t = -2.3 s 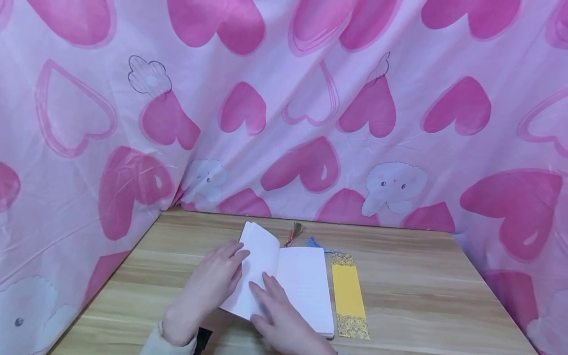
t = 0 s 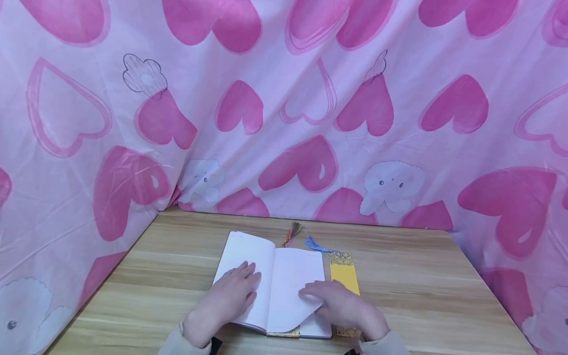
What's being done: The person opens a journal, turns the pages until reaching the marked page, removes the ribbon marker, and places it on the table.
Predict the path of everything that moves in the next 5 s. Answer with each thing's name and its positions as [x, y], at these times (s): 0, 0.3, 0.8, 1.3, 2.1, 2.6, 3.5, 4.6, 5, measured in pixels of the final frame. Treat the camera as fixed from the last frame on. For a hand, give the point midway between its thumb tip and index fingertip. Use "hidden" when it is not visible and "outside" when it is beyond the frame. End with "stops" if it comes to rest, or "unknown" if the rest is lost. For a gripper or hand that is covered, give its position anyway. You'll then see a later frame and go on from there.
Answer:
open journal with white pages: [272, 287] [271, 287] [273, 286] [279, 284] [283, 286] [277, 286] [272, 287] stops
yellow bookmark with green tassel: hidden [286, 288] [286, 288] [286, 288] [286, 288] [286, 288] [286, 288] [286, 286] [316, 254]
left hand: [257, 287] [255, 290] [253, 287] [255, 279] [263, 272] [265, 283] [257, 292] stops
right hand: [309, 305] [305, 292] [300, 264] [277, 282] [260, 302] [251, 319] [301, 273] [295, 275] [324, 247]

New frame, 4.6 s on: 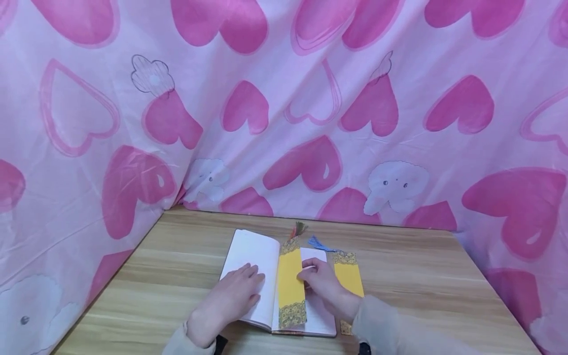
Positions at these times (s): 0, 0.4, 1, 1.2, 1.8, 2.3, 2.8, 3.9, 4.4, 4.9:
yellow bookmark with green tassel: [291, 285] [320, 253] [383, 249] [388, 262] [385, 285] [380, 291] stops
right hand: [300, 274] [329, 246] [393, 242] [400, 255] [392, 282] [391, 290] [392, 290] [344, 278] [323, 271] [300, 307]

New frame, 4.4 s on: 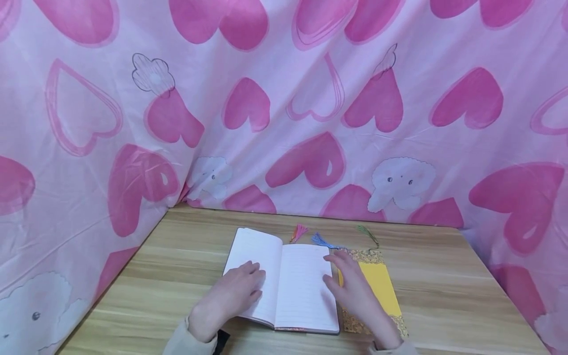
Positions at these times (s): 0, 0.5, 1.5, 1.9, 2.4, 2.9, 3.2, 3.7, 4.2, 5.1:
left hand: [262, 287] [261, 288] [281, 288] [300, 288] [297, 287] [275, 291] [271, 290] [265, 292] [263, 294] [288, 284]
right hand: [325, 270] [303, 305] [311, 291] [302, 280] [299, 270] [290, 290] [296, 301] [312, 312] [315, 314] [314, 277]

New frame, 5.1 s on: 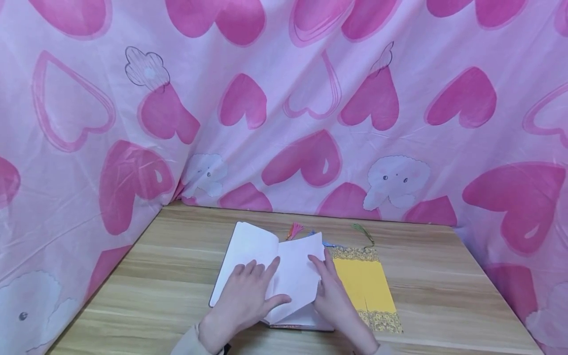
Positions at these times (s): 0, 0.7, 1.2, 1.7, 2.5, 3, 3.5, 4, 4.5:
left hand: [285, 282] [285, 271] [271, 269] [267, 288] [265, 293] [267, 292] [264, 287] [255, 278] [255, 271]
right hand: [310, 275] [289, 282] [288, 302] [298, 313] [306, 312] [309, 309] [299, 296] [286, 271] [261, 283]

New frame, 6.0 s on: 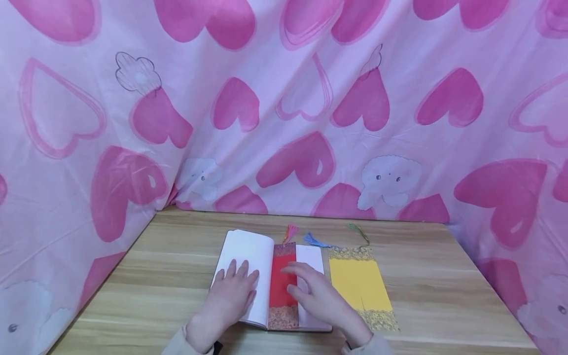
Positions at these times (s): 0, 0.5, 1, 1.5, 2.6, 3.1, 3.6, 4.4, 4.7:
red bookmark with orange tassel: [283, 286] [283, 286] [282, 283] [301, 270] [392, 246] [402, 276] [402, 282] [399, 286] [399, 286]
right hand: [285, 282] [297, 259] [291, 273] [308, 259] [400, 238] [409, 267] [410, 274] [415, 275] [402, 274]

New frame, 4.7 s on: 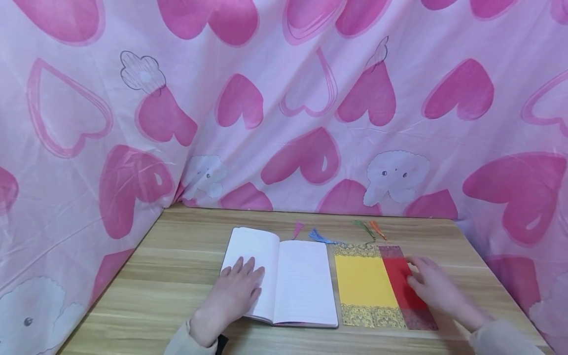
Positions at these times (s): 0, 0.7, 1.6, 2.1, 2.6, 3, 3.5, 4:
left hand: [262, 282] [262, 283] [261, 284] [261, 283] [261, 281] [257, 276] [247, 258] [267, 273]
right hand: [408, 272] [358, 252] [306, 308] [310, 307] [313, 279] [291, 268] [259, 284] [255, 294]

